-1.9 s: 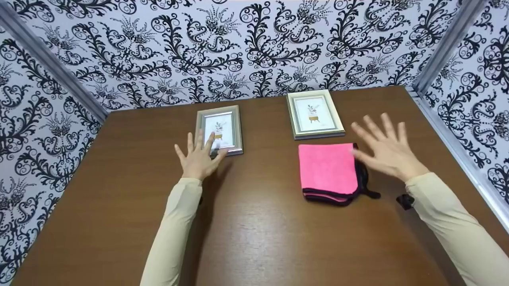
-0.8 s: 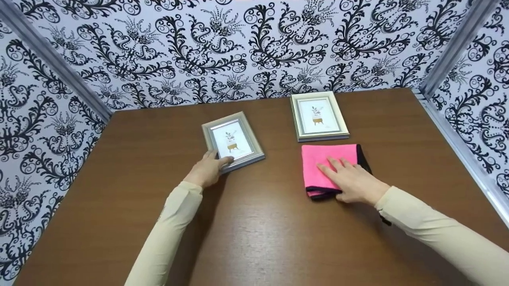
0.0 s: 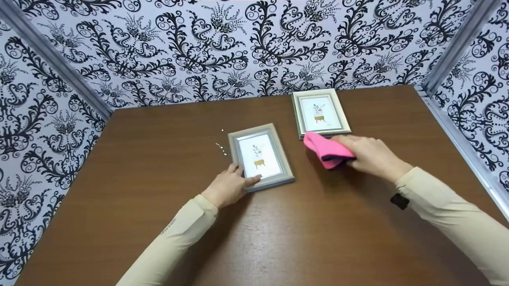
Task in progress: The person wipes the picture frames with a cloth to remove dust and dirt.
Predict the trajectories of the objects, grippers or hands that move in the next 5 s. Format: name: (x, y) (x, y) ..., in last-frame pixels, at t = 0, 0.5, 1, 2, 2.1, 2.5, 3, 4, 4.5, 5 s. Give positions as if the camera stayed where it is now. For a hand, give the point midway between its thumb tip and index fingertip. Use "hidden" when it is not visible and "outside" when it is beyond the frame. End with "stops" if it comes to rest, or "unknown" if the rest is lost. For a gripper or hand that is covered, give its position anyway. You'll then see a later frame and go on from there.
grey-beige picture frame with plant drawing: (260, 157) (283, 176) (311, 194) stops
pink cloth with black trim: (328, 150) (330, 139) (313, 157) (286, 155) (293, 154) (328, 153) (289, 154) (324, 158) (290, 160) (335, 159)
left hand: (255, 187) (273, 207) (296, 225) (289, 219) stops
right hand: (341, 152) (339, 144) (320, 158) (287, 162) (294, 161) (331, 158) (291, 162) (326, 166) (293, 171) (337, 167)

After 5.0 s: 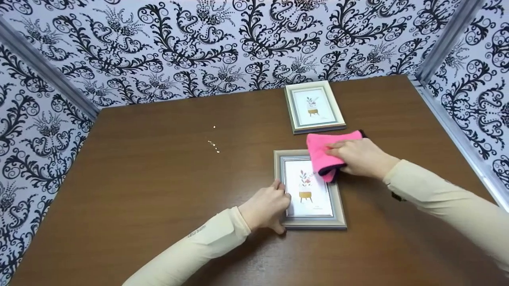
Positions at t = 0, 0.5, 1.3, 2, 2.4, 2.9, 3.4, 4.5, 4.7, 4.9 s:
grey-beige picture frame with plant drawing: (309, 188) (299, 179) stops
pink cloth with black trim: (330, 153) (326, 150) (341, 195) (324, 150) (335, 179) (336, 197) (321, 150) (329, 180) (322, 165) (316, 149)
left hand: (285, 220) (279, 210) stops
right hand: (332, 161) (323, 148) (337, 191) (321, 148) (332, 179) (341, 208) (321, 159) (333, 195) (325, 176) (316, 160)

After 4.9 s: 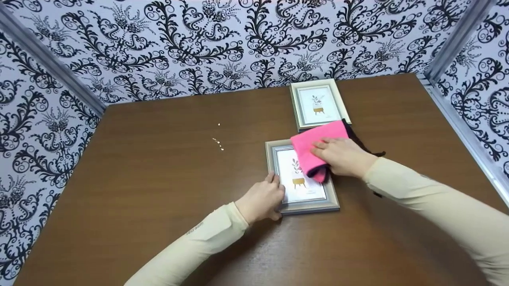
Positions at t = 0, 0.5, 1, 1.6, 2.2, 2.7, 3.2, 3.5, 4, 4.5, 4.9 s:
pink cloth with black trim: (321, 148) (294, 149) (298, 152) (319, 158) (301, 155) (292, 164) (322, 166) (323, 170) (322, 170) (306, 167) (294, 181)
left hand: (281, 205) (280, 208) (280, 208) (281, 207) (279, 206) (277, 208) (278, 211) (280, 202) (268, 147) (274, 144) (275, 145)
right hand: (320, 159) (295, 163) (299, 166) (318, 171) (297, 169) (292, 178) (319, 179) (317, 180) (318, 182) (303, 181) (295, 194)

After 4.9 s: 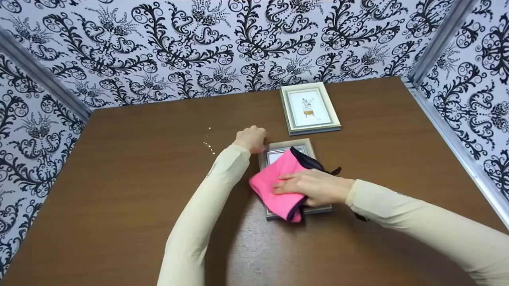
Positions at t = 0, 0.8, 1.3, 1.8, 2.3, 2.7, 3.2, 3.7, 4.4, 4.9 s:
pink cloth with black trim: (286, 184) (302, 179) (286, 194) (321, 183) (288, 199) (299, 200) (334, 199) (280, 218) (314, 224) (345, 210)
right hand: (287, 197) (298, 193) (289, 207) (318, 201) (286, 214) (304, 214) (331, 215) (284, 232) (314, 233) (343, 222)

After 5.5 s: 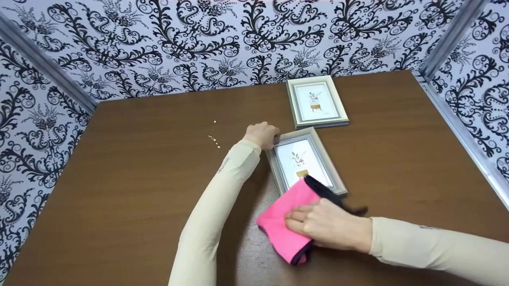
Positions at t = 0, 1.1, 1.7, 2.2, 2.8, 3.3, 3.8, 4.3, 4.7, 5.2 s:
pink cloth with black trim: (297, 218) (286, 179) (287, 179) (275, 169) (290, 205) (278, 177) (278, 166) (289, 205) (277, 166) (294, 208)
right hand: (296, 226) (295, 190) (290, 188) (272, 177) (281, 216) (269, 190) (269, 185) (285, 214) (273, 183) (288, 219)

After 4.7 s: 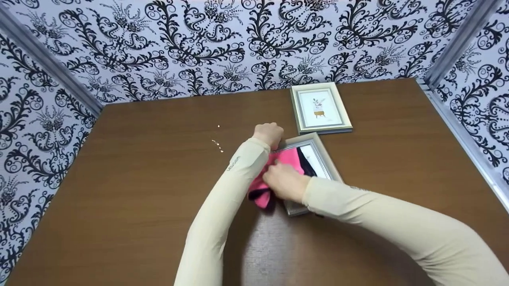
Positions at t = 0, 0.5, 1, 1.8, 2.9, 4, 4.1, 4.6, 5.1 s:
grey-beige picture frame with plant drawing: (308, 172) (307, 172) (308, 173) (308, 172) (309, 173) (305, 185) (305, 185) (306, 192) (305, 191)
pink cloth with black trim: (280, 172) (296, 215) (307, 190) (288, 166) (283, 159) (273, 160) (271, 165) (292, 150) (280, 163)
left hand: (277, 143) (277, 144) (275, 151) (305, 212) (302, 214) (279, 207) (279, 207) (274, 207) (273, 206)
right hand: (276, 189) (291, 226) (317, 195) (289, 176) (284, 167) (281, 166) (278, 171) (296, 158) (285, 170)

